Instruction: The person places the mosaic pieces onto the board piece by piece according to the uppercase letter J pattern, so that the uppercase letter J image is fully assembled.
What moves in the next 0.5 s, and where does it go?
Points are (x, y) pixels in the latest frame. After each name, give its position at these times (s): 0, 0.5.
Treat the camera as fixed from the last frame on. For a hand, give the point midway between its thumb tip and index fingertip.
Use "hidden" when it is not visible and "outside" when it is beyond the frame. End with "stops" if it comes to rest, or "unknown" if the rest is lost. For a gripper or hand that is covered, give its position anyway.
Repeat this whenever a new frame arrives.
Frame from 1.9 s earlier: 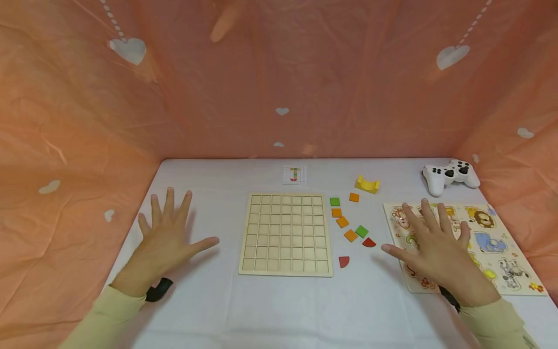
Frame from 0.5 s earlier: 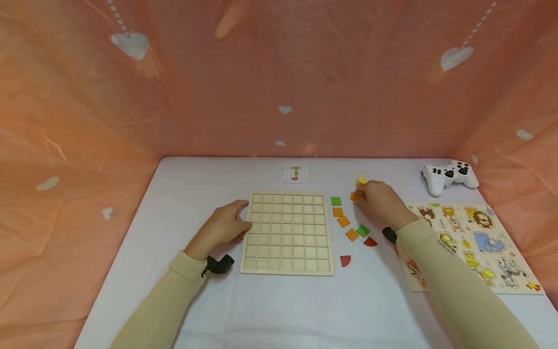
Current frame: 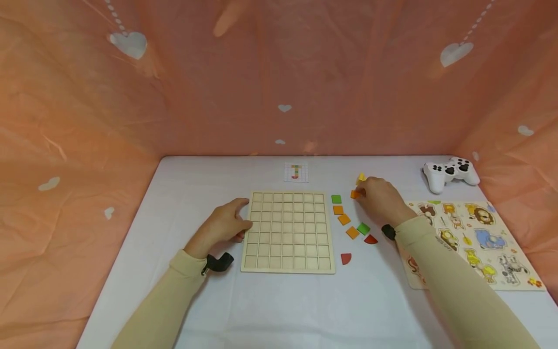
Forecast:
orange square tile: (354, 194) (327, 194)
right hand: (353, 196) (327, 195)

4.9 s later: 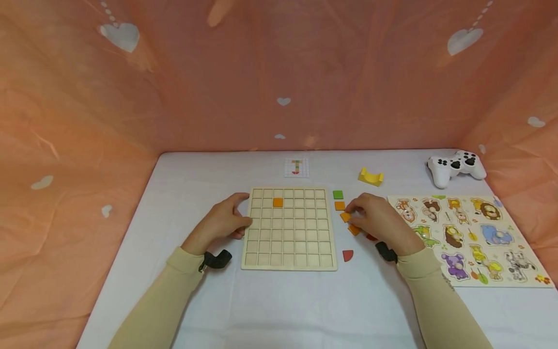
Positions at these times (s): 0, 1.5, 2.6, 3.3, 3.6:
orange square tile: (345, 216) (319, 205) (298, 202) stops
right hand: (344, 218) (318, 208) (296, 204) (296, 204) (300, 202)

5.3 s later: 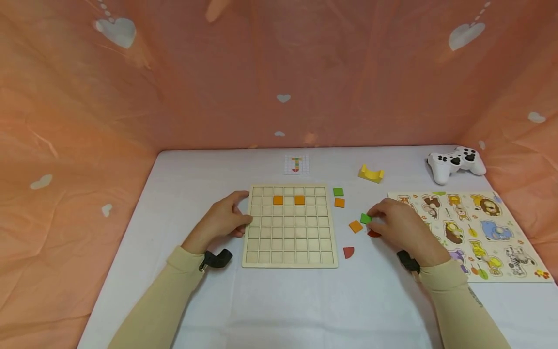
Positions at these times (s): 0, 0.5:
green square tile: (365, 219) (346, 207)
right hand: (365, 222) (346, 211)

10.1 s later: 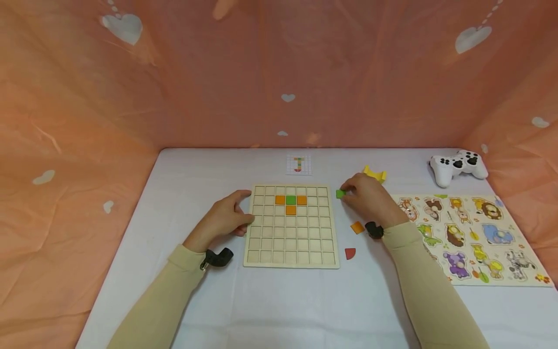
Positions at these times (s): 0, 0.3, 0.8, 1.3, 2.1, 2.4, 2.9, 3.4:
green square tile: (340, 194) (337, 198) (310, 209) (292, 216) (290, 220) stops
right hand: (339, 195) (336, 199) (308, 211) (291, 218) (289, 221) (289, 221) (289, 221) (294, 219)

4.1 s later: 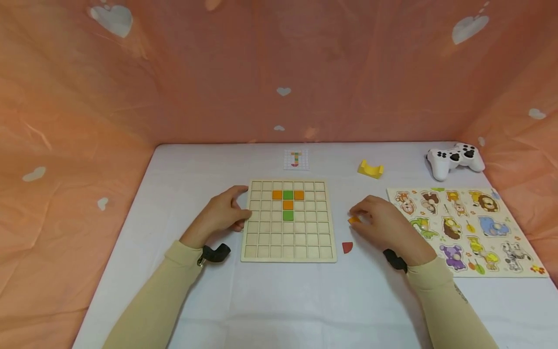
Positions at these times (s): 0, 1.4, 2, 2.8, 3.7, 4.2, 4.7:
orange square tile: (353, 221) (321, 218) (288, 226) stops
right hand: (348, 219) (319, 220) (288, 229) (288, 228) (287, 229) (291, 227) (320, 215)

